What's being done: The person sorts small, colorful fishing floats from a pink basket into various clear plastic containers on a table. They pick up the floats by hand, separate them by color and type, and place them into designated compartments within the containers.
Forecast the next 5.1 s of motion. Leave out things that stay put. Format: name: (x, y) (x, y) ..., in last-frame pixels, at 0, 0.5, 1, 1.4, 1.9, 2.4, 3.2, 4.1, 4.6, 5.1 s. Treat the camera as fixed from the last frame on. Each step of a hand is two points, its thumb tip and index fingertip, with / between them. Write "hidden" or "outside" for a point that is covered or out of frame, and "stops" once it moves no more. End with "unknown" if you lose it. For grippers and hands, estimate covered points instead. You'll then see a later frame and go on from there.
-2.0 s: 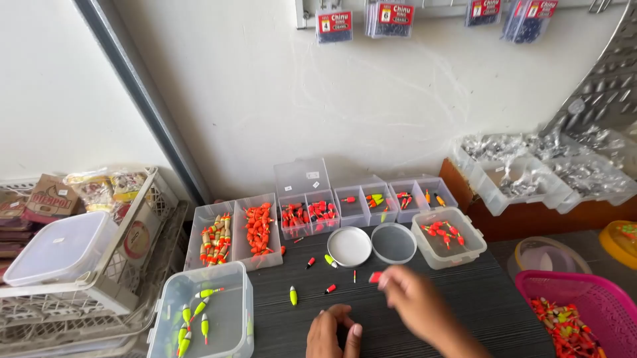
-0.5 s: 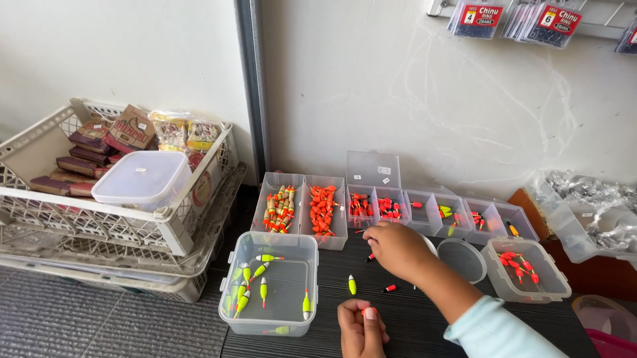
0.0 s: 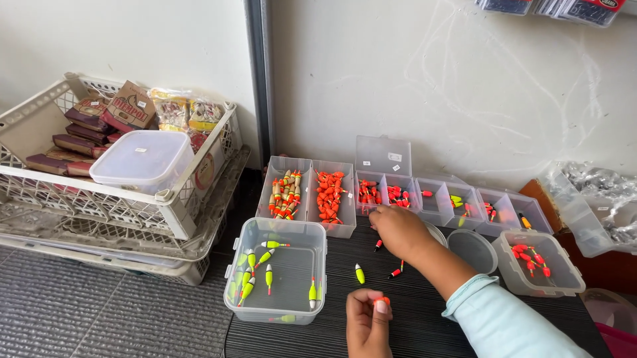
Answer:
orange fishing float: (384, 301) (374, 294) (374, 294) (374, 295) (374, 296) (374, 295) (378, 297) (420, 313) stops
thin red-tipped float stem: (372, 224) (376, 229) (372, 235) hidden hidden hidden (383, 291) hidden hidden hidden
left hand: (382, 300)/(381, 297) (368, 297)/(369, 293) (368, 297)/(369, 293) (367, 297)/(370, 292) (370, 299)/(369, 293) (370, 299)/(370, 293) (373, 299)/(377, 294) (413, 309)/(412, 312) (414, 309)/(413, 313) (415, 307)/(408, 295)
right hand: (388, 230)/(381, 231) (381, 233)/(378, 231) (378, 236)/(380, 234) (378, 238)/(379, 238) (377, 243)/(378, 239) (373, 259)/(360, 245) (387, 287)/(382, 290) (423, 318)/(420, 325) (436, 316)/(429, 328) (434, 314)/(429, 323)

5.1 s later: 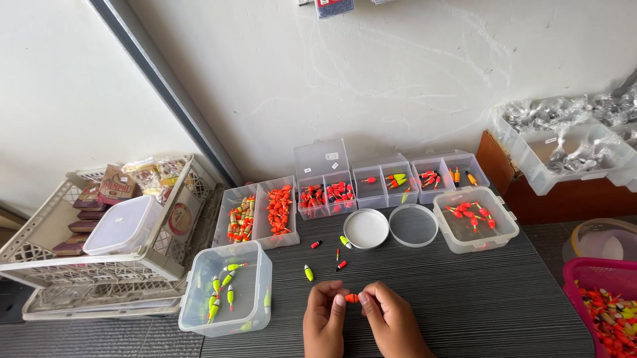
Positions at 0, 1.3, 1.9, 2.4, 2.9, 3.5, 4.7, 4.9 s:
left hand: (342, 295)/(341, 285) (355, 299)/(355, 295) (360, 302)/(357, 292) (359, 303)/(354, 294) (359, 303)/(355, 293) (288, 228)/(268, 211) (312, 257)/(325, 251) (312, 255)/(317, 260)
right hand: (362, 296)/(363, 305) (366, 293)/(366, 303) (366, 291)/(369, 308) (366, 293)/(366, 305) (365, 293)/(372, 308) (367, 293)/(365, 292) (345, 252)/(342, 244) (337, 248)/(340, 245)

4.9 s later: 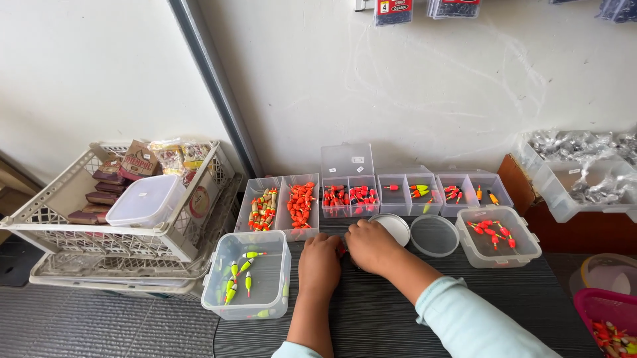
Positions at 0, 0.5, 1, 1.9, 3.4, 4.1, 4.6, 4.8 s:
red and black float: (342, 251) (350, 277) (385, 295) (392, 301) stops
left hand: (331, 251)/(335, 256) (346, 279)/(352, 275) (378, 292)/(388, 298) (385, 299)/(390, 306) (396, 301)/(397, 311) (396, 300)/(398, 299) stops
right hand: (353, 248)/(356, 246) (370, 273)/(369, 270) (401, 303)/(398, 292) (402, 305)/(398, 301) (406, 293)/(418, 316) (404, 292)/(414, 315) (404, 292)/(410, 315) (402, 292)/(404, 314)

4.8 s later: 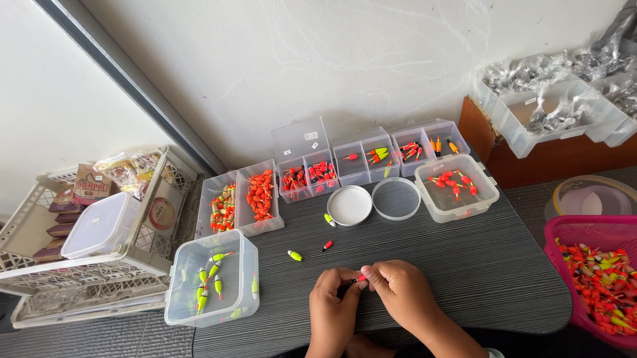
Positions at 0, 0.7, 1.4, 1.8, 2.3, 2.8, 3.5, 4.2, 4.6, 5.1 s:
red and black float: (361, 278) (382, 167) (368, 242) (358, 239) (383, 189) hidden hidden hidden hidden hidden
left hand: (363, 282)/(361, 278) (344, 272)/(340, 261) (360, 242)/(365, 248) (352, 242)/(356, 236) (351, 243)/(329, 220) (331, 260)/(304, 240) (354, 280)/(323, 248) (355, 273)/(343, 239) unknown
right hand: (366, 268)/(373, 289) (386, 167)/(388, 175) (373, 231)/(392, 257) (381, 227)/(371, 233) (388, 193)/(387, 190) (408, 133)/(403, 129) (328, 250)/(310, 231) (593, 292)/(592, 248) (575, 304)/(571, 262) (581, 279)/(599, 256)

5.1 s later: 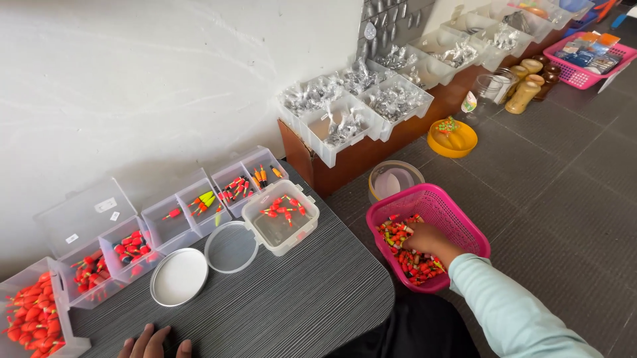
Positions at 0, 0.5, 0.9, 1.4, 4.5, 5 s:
handful of colorful floats: (404, 235) (421, 215) (434, 185) (194, 285) (150, 310) (150, 310)
handful of colorful floats: hidden hidden hidden hidden (450, 197) (219, 259)
right hand: (403, 247)/(408, 223) (414, 226)/(419, 207) (419, 202)/(417, 176) (142, 347)/(137, 307) (439, 192)/(441, 181) (195, 266)/(192, 248)

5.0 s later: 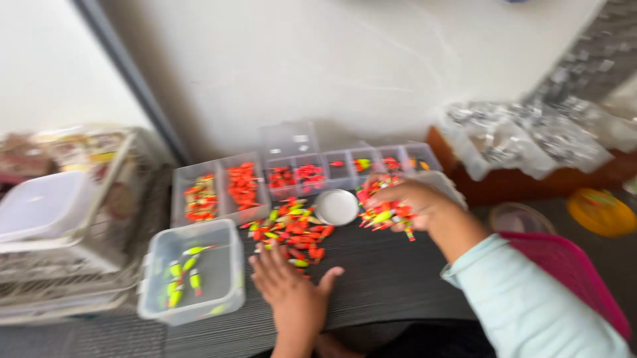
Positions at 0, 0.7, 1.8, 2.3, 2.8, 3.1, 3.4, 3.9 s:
handful of colorful floats: (386, 205) (279, 219) hidden hidden hidden hidden hidden hidden
handful of colorful floats: hidden hidden (504, 286) (548, 278) (570, 249) (425, 228) (293, 219) (294, 223)
left hand: (343, 271)/(271, 246) (332, 259)/(269, 239) unknown
right hand: (369, 201)/(369, 189) (260, 219)/(272, 213) (490, 302)/(500, 277) (539, 276)/(542, 267) (548, 244)/(548, 230) (409, 232)/(402, 213) (275, 230)/(285, 216) (299, 187)/(287, 188)

